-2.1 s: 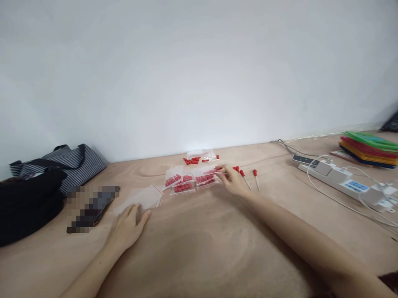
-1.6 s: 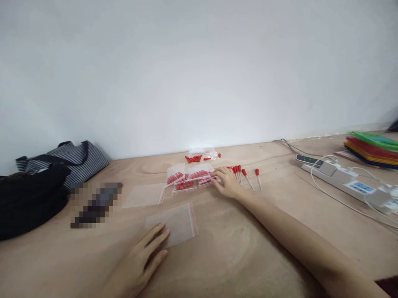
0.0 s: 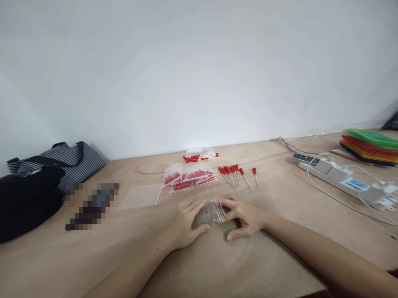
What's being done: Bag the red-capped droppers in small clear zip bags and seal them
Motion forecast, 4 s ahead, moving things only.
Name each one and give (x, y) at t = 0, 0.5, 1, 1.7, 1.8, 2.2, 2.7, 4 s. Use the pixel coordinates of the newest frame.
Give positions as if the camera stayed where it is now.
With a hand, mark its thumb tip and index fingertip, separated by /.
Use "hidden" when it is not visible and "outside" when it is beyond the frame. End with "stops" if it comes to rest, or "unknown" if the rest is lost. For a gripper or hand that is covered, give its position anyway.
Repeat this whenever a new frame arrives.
red-capped dropper: (244, 176) (244, 175) (240, 182) (215, 205) (212, 208) (212, 216) (209, 218) (208, 215)
red-capped dropper: (255, 175) (255, 175) (255, 175) (255, 175) (255, 175) (255, 175) (253, 170) (211, 207)
left hand: (207, 225)/(207, 201) (208, 223)/(209, 203) (208, 223)/(209, 203) (208, 222)/(209, 201) (208, 224)/(208, 203) (202, 231)/(205, 212) (203, 229)/(205, 210) (202, 227)/(205, 202)
right hand: (230, 243)/(215, 227) (243, 172)/(245, 166) (242, 178)/(240, 169) (219, 200)/(222, 200) (217, 204)/(221, 203) (218, 214)/(221, 213) (246, 173)/(248, 171) (214, 203)/(217, 203)

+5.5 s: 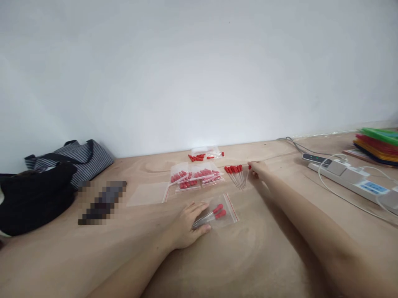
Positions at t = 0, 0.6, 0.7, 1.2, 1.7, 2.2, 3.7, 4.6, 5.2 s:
red-capped dropper: (248, 173) (241, 194) (243, 192) (251, 186) (230, 201) (218, 211) (215, 214) hidden hidden
red-capped dropper: hidden (242, 173) (242, 173) (242, 173) (242, 173) (242, 173) (250, 174) (220, 200) (215, 208)
right hand: (248, 165)/(248, 167) (247, 181)/(250, 182) (249, 180)/(251, 181) (257, 176)/(260, 177) (234, 192)/(238, 193) (222, 206)/(225, 208) (251, 168)/(251, 167) (226, 193)/(230, 192) (221, 201)/(220, 206)

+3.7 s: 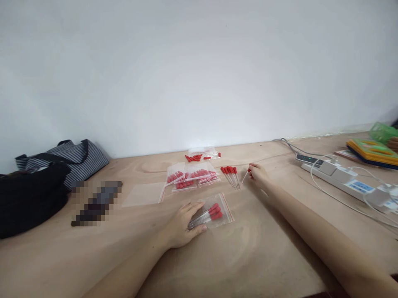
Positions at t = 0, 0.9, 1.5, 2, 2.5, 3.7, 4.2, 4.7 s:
red-capped dropper: (246, 175) (216, 200) (211, 208) hidden hidden hidden hidden hidden
red-capped dropper: (236, 175) (236, 175) (236, 175) (237, 173) (241, 173) (215, 200) (209, 205) hidden
right hand: (247, 168)/(247, 167) (222, 194)/(226, 193) (217, 202)/(217, 207) (233, 171)/(235, 169) (238, 167)/(238, 167) (216, 199)/(220, 198) (215, 201)/(216, 202) (221, 212)/(221, 206)

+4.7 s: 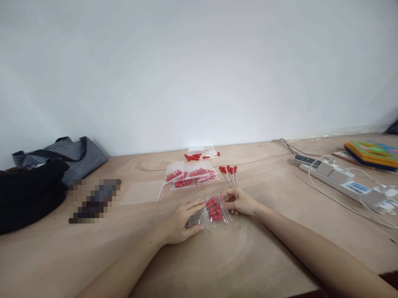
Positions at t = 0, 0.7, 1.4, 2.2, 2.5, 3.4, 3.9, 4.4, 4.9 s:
small clear zip bag: (208, 210) (202, 206) (212, 198) (209, 196) (208, 197) (207, 197) (207, 199) (210, 198) (222, 169)
left hand: (201, 228)/(207, 206) (216, 235)/(212, 220) (208, 222)/(209, 217) (207, 217)/(209, 213) (207, 212)/(209, 216) (203, 212)/(207, 212) (200, 212)/(193, 219) (193, 203)/(192, 203) (160, 197)/(152, 196)
right hand: (219, 211)/(219, 205) (228, 204)/(221, 202) (231, 212)/(224, 211) (224, 210)/(221, 211) (223, 212)/(220, 212) (222, 210)/(223, 214) (223, 211)/(228, 215) (225, 208)/(220, 208) (240, 173)/(239, 176)

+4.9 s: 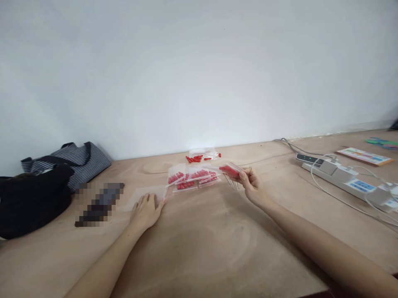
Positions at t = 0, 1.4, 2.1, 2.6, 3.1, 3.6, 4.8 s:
small clear zip bag: (224, 170) (192, 174) stops
small clear zip bag: (147, 197) (200, 214) (200, 214) (201, 214) (204, 212) stops
red-capped dropper: (237, 174) (237, 174) (237, 174) (237, 174) (237, 174) (238, 175) (230, 193)
left hand: (163, 199)/(156, 198) (217, 227)/(217, 203) (216, 227)/(216, 201) (216, 226)/(215, 201) (209, 221)/(211, 199) (212, 225)/(211, 200) (212, 225)/(211, 199)
right hand: (242, 173)/(241, 176) (226, 226)/(219, 219) (228, 233)/(223, 219) (228, 237)/(216, 218) (230, 245)/(214, 226) (234, 175)/(233, 178) (236, 183)/(239, 185)

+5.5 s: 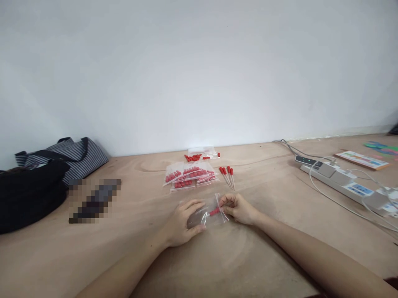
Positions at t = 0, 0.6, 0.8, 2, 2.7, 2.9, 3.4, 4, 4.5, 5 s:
red-capped dropper: (232, 175) (232, 175) (232, 175) (242, 188) (213, 204) (210, 207) stops
red-capped dropper: hidden hidden hidden (230, 174) (230, 174) (230, 174) (230, 174) (240, 183) (232, 190) (214, 205)
right hand: (219, 210)/(221, 209) (235, 171)/(235, 172) (230, 169)/(232, 171) (251, 175)/(252, 179) (215, 204)/(219, 204) (216, 207)/(218, 213) (231, 170)/(232, 171) (245, 172)/(248, 171) (239, 179)/(243, 182) (218, 201)/(219, 199)

